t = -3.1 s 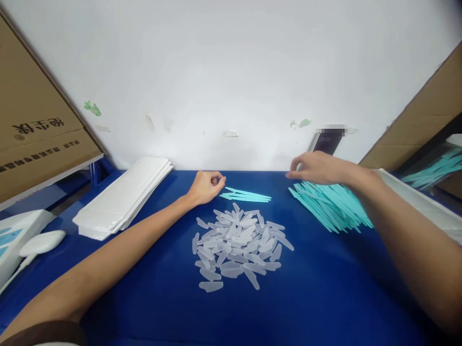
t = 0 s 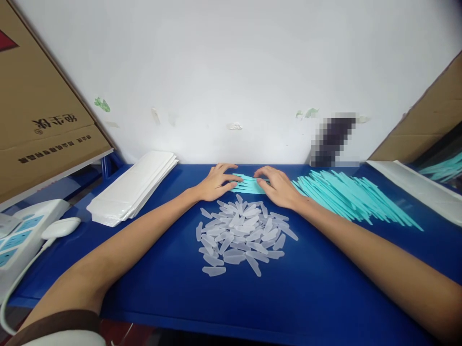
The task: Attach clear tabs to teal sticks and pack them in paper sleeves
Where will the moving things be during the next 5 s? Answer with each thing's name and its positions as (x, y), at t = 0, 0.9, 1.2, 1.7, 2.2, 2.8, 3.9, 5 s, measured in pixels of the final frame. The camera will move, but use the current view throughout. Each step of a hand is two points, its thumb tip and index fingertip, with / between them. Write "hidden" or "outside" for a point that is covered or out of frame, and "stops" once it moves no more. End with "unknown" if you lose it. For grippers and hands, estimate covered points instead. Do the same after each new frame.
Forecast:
right hand: (259, 179)/(254, 178) (253, 187)/(247, 176) (254, 186)/(248, 179) (257, 188)/(246, 182) (257, 189)/(247, 190) (255, 188)/(248, 185) (275, 176)/(273, 175) (292, 188)/(295, 189)

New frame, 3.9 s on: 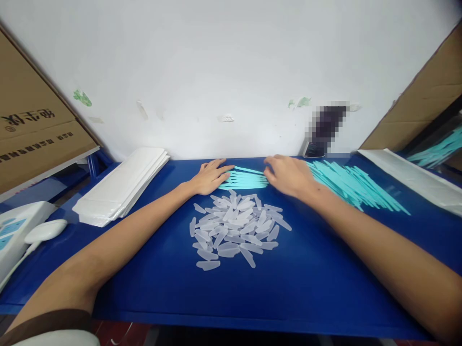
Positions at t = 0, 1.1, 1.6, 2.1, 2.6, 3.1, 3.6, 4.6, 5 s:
few teal sticks: hidden (285, 177) (249, 167) (246, 169) (246, 166) hidden hidden hidden hidden
clear plastic tab: hidden hidden hidden hidden hidden hidden hidden (214, 193) (209, 177)
left hand: (231, 173)/(235, 167) (230, 172)/(234, 168) (229, 172)/(234, 171) (226, 170)/(227, 161) (225, 169)/(227, 158) (210, 181)/(210, 187) (225, 195)/(236, 193) (214, 191)/(213, 192) (208, 181)/(209, 178)
right hand: (269, 168)/(268, 167) (287, 179)/(290, 180) (253, 167)/(253, 168) (249, 169)/(248, 169) (250, 163)/(248, 165) (252, 176)/(250, 180) (255, 186)/(253, 189) (261, 178)/(263, 183) (260, 180)/(261, 185)

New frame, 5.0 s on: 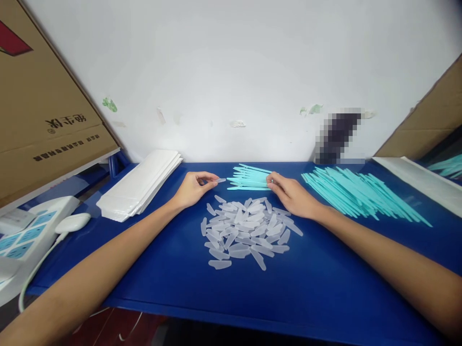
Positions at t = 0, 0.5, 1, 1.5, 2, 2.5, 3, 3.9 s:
clear plastic tab: (220, 180) (222, 181) (223, 181) (228, 187) (234, 192) (232, 195) stops
clear plastic tab: hidden hidden hidden hidden hidden (221, 202) (218, 190) (221, 179)
left hand: (219, 183)/(219, 181) (219, 184)/(219, 182) (220, 184)/(220, 183) (226, 188)/(227, 187) (230, 191)/(234, 190) (221, 199)/(224, 198) (219, 188)/(217, 190) (219, 182)/(214, 178)

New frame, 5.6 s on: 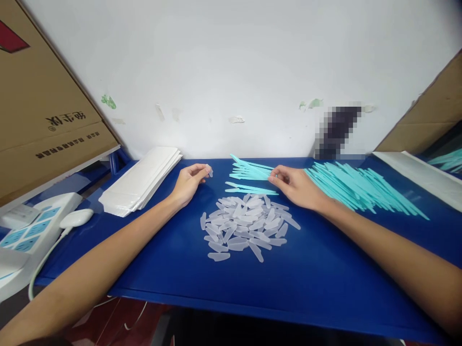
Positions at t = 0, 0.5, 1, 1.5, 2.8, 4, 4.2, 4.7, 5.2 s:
teal stick: hidden (246, 177) (247, 181) (252, 187) (249, 189) hidden hidden hidden hidden
clear plastic tab: (209, 172) (217, 172) (224, 177) (232, 184) (228, 188) hidden hidden hidden hidden
clear plastic tab: hidden hidden hidden hidden hidden (230, 199) (231, 199) (225, 184) (215, 172)
left hand: (213, 169)/(210, 171) (218, 173)/(215, 173) (221, 176)/(219, 175) (230, 185)/(229, 184) (222, 186)/(220, 186) (228, 199)/(229, 197) (230, 202)/(232, 198) (224, 186)/(223, 188) (217, 176)/(217, 172)

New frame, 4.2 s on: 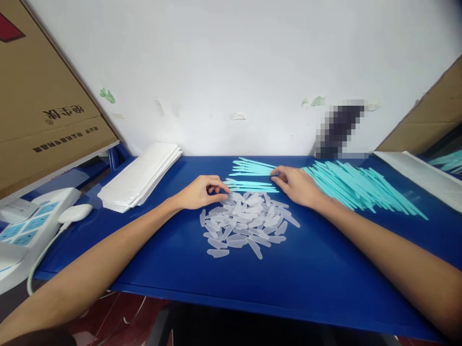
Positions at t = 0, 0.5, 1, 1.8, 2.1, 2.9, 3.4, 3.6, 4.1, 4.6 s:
clear plastic tab: (230, 196) (225, 180) (215, 169) (219, 171) (223, 172) (228, 181) hidden hidden hidden hidden
clear plastic tab: hidden hidden hidden hidden hidden hidden (237, 197) (236, 197) (227, 171) (216, 171)
left hand: (229, 198)/(231, 195) (224, 183)/(223, 185) (217, 172)/(217, 169) (221, 177)/(218, 171) (222, 177)/(221, 174) (225, 178)/(227, 175) (233, 200)/(239, 198) (235, 201)/(237, 198) (223, 173)/(222, 171) (210, 172)/(216, 174)

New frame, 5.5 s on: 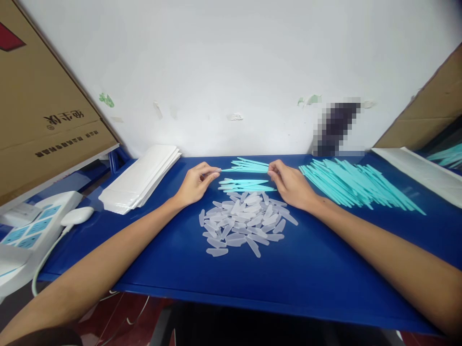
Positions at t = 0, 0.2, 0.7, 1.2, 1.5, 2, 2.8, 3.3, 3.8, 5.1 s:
teal stick: hidden hidden hidden hidden hidden hidden hidden hidden (253, 167) (246, 180)
clear plastic tab: (222, 170) (225, 174) (223, 172) (222, 170) (222, 170) (232, 177) (228, 180) hidden hidden hidden
clear plastic tab: hidden hidden hidden hidden hidden hidden (234, 196) (223, 197) (222, 176) (226, 179)
left hand: (219, 173)/(222, 171) (221, 176)/(224, 173) (219, 174)/(223, 172) (219, 175)/(223, 173) (219, 173)/(222, 171) (230, 180)/(233, 176) (228, 195)/(237, 197) (222, 199)/(223, 201) (221, 179)/(220, 180) (222, 178)/(224, 177)

